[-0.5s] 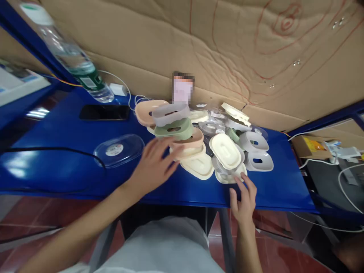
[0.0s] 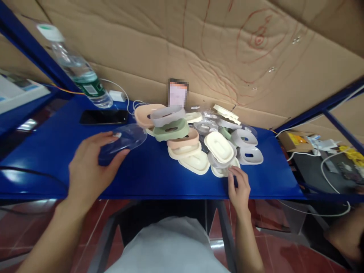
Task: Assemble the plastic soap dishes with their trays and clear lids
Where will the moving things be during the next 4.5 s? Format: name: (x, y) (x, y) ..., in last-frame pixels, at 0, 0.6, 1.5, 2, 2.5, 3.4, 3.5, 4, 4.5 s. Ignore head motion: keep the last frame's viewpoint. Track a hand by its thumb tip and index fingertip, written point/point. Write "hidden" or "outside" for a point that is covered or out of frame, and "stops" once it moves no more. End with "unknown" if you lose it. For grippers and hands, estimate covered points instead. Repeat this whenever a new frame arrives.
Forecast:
clear plastic lid with sticker: (122, 142) (203, 120) hidden hidden hidden hidden hidden hidden hidden
cream soap dish tray: (195, 162) (195, 162) (195, 162) (195, 162) (195, 167) (197, 182) (196, 181) (192, 188) (162, 183)
left hand: (128, 149)/(122, 136) (200, 117)/(202, 106) (144, 115)/(142, 107) (168, 161)/(174, 153) (188, 179)/(194, 174) (190, 196)/(194, 191) (187, 194)/(192, 190) (189, 185)/(193, 175) (153, 177)/(157, 166)
right hand: (231, 176)/(228, 169) (229, 173)/(225, 169) (227, 173)/(225, 170) (229, 173)/(225, 170) (228, 174)/(224, 170) (195, 198)/(194, 186) (197, 197)/(195, 187) (191, 207)/(188, 201) (167, 200)/(165, 197)

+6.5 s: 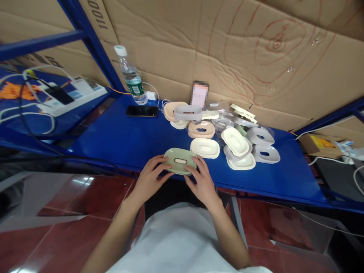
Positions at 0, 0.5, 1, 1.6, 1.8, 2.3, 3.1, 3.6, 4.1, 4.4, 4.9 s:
green slotted soap dish: (180, 161) (179, 160) (179, 160) (179, 160) (179, 160) (180, 161) (181, 157) (179, 157) (176, 153) (167, 142) (161, 141)
clear plastic lid with sticker: hidden hidden hidden hidden hidden (184, 139) (182, 154) (179, 154) (176, 151) (167, 139) (161, 138)
left hand: (171, 171)/(171, 167) (170, 143)/(169, 133) (195, 135)/(196, 126) (198, 129)/(196, 121) (199, 129)/(198, 122) (179, 144)/(181, 134) (175, 167)/(174, 151) (172, 168)/(168, 155) (170, 164)/(164, 153) (168, 153)/(157, 139) (198, 150)/(208, 139)
right hand: (187, 175)/(184, 167) (184, 177)/(184, 161) (190, 178)/(192, 163) (190, 178)/(191, 163) (190, 178)/(191, 163) (191, 176)/(190, 165) (192, 174)/(190, 160) (191, 175)/(186, 162) (190, 178)/(192, 162) (192, 179)/(190, 163) (210, 174)/(206, 164)

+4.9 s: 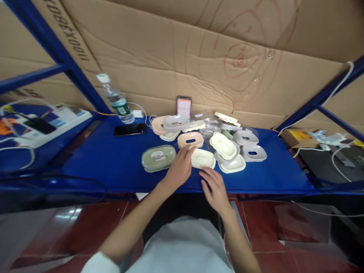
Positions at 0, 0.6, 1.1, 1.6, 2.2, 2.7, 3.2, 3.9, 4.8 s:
cream soap dish tray: (203, 159) (196, 164) (202, 169) (202, 170) (197, 167) (193, 169) hidden hidden hidden
pink slotted soap dish: (191, 140) (183, 145) (200, 160) (201, 161) (199, 157) (195, 160) (189, 165) (187, 164) (186, 165)
clear plastic lid with sticker: hidden hidden hidden hidden hidden hidden hidden (202, 120) (187, 163)
left hand: (189, 162)/(197, 150) (184, 153)/(187, 150) (191, 171)/(197, 169) (192, 170)/(196, 167) (190, 163)/(193, 162) (187, 168)/(191, 162) (179, 173)/(184, 170) (177, 176)/(182, 171) (176, 178)/(180, 174)
right hand: (203, 183)/(198, 174) (202, 181)/(199, 180) (205, 180)/(209, 164) (206, 178)/(205, 168) (205, 176)/(209, 162) (203, 178)/(204, 164) (201, 170)/(197, 159) (202, 125)/(197, 118) (193, 177)/(191, 162)

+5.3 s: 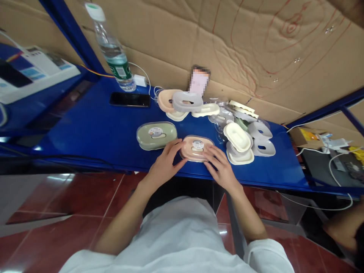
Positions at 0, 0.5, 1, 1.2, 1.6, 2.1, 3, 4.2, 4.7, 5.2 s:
green slotted soap dish: (156, 136) (156, 136) (156, 136) (156, 136) (156, 135) (110, 123) (104, 119) stops
clear plastic lid with sticker: (156, 133) (156, 133) (156, 133) (156, 133) (155, 132) (108, 119) (100, 113) stops
pink slotted soap dish: (197, 149) (196, 148) (196, 149) (196, 148) (197, 150) (146, 140) (136, 134) stops
clear plastic lid with sticker: (197, 146) (196, 146) (196, 146) (196, 146) (197, 147) (144, 137) (133, 131) stops
lavender slotted soap dish: (187, 101) (187, 101) (187, 101) (187, 101) (187, 101) (187, 101) (186, 104) (187, 146) (197, 148) (176, 149)
cream soap dish tray: (237, 136) (237, 136) (237, 136) (237, 136) (237, 136) (237, 136) (237, 136) (202, 153) hidden hidden
left hand: (185, 158)/(186, 143) (185, 158)/(189, 146) (184, 157)/(187, 147) (185, 157)/(186, 148) (170, 154)/(174, 143) (121, 137)/(111, 116) (188, 115)/(190, 108) (181, 158)/(186, 154) (192, 161)/(196, 156) (169, 162)/(173, 158)
right hand: (207, 163)/(202, 152) (208, 164)/(199, 156) (209, 164)/(199, 155) (208, 164)/(199, 154) (208, 164)/(200, 154) (160, 161)/(157, 139) (211, 162)/(206, 158) (211, 161)/(207, 151) (207, 161)/(205, 152) (206, 168)/(204, 156)

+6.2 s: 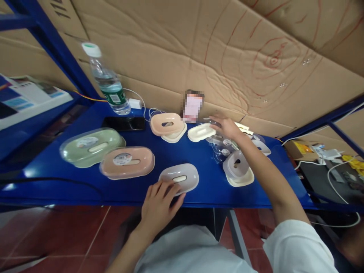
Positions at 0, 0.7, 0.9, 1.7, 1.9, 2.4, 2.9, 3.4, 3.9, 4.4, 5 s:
pink slotted soap dish: (127, 162) (127, 162) (127, 162) (116, 173) (107, 173) stops
clear plastic lid with sticker: (125, 159) (125, 159) (125, 159) (111, 170) (102, 170) stops
lavender slotted soap dish: (179, 178) (186, 175) (184, 175) (164, 156) (152, 151) stops
clear plastic lid with sticker: (212, 124) (188, 172) (185, 174) (165, 154) (151, 148) stops
cream soap dish tray: (201, 132) (201, 132) (201, 132) (201, 132) (191, 137) (199, 184) (182, 177) hidden hidden hidden hidden
lavender slotted soap dish: (237, 165) (237, 165) (237, 165) (237, 165) (237, 165) (237, 164) (199, 178) (191, 175) (191, 176) (195, 171) (194, 166)
clear plastic lid with sticker: hidden (224, 150) (224, 150) (224, 150) (224, 150) (224, 150) (224, 150) (224, 150) (225, 152) (213, 151) (195, 164)
left hand: (180, 191)/(180, 188) (173, 189)/(176, 175) (172, 186)/(174, 176) (131, 193)/(134, 191) (142, 198)/(150, 197) (187, 192)/(192, 186) (180, 189)/(187, 174) (180, 189)/(186, 171) (181, 190)/(187, 176) (186, 184)/(190, 170) (186, 177)/(188, 159)
right hand: (210, 126)/(208, 117) (203, 186)/(198, 176) (199, 187)/(192, 180) (174, 176)/(175, 154) (181, 161)/(184, 142) (220, 178)/(222, 163) (217, 199)/(204, 193) (211, 186)/(200, 180) (222, 161)/(220, 148) (213, 160)/(211, 148) (199, 177)/(192, 164)

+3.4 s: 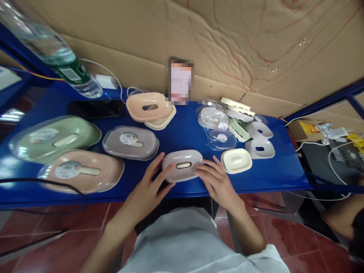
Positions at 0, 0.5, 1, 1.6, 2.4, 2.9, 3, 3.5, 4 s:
lavender slotted soap dish: (183, 165) (183, 166) (187, 161) (186, 155) (187, 165) (154, 142) (122, 140) (74, 136) (75, 135)
clear plastic lid with sticker: (221, 138) (221, 138) (208, 138) (187, 153) (187, 163) (157, 139) (124, 136) (73, 132) (72, 131)
left hand: (170, 181)/(174, 164) (172, 182)/(177, 168) (176, 176)/(179, 161) (176, 168)/(177, 149) (176, 179)/(179, 161) (134, 183)/(123, 174) (128, 180)/(106, 170) (116, 182)/(97, 176) (113, 166)/(95, 152)
right hand: (203, 177)/(191, 172) (217, 149)/(214, 135) (207, 148)/(204, 134) (192, 167)/(182, 154) (194, 177)/(182, 159) (163, 159)/(149, 130) (131, 160)/(116, 126) (104, 126)/(94, 105) (157, 114)/(149, 110)

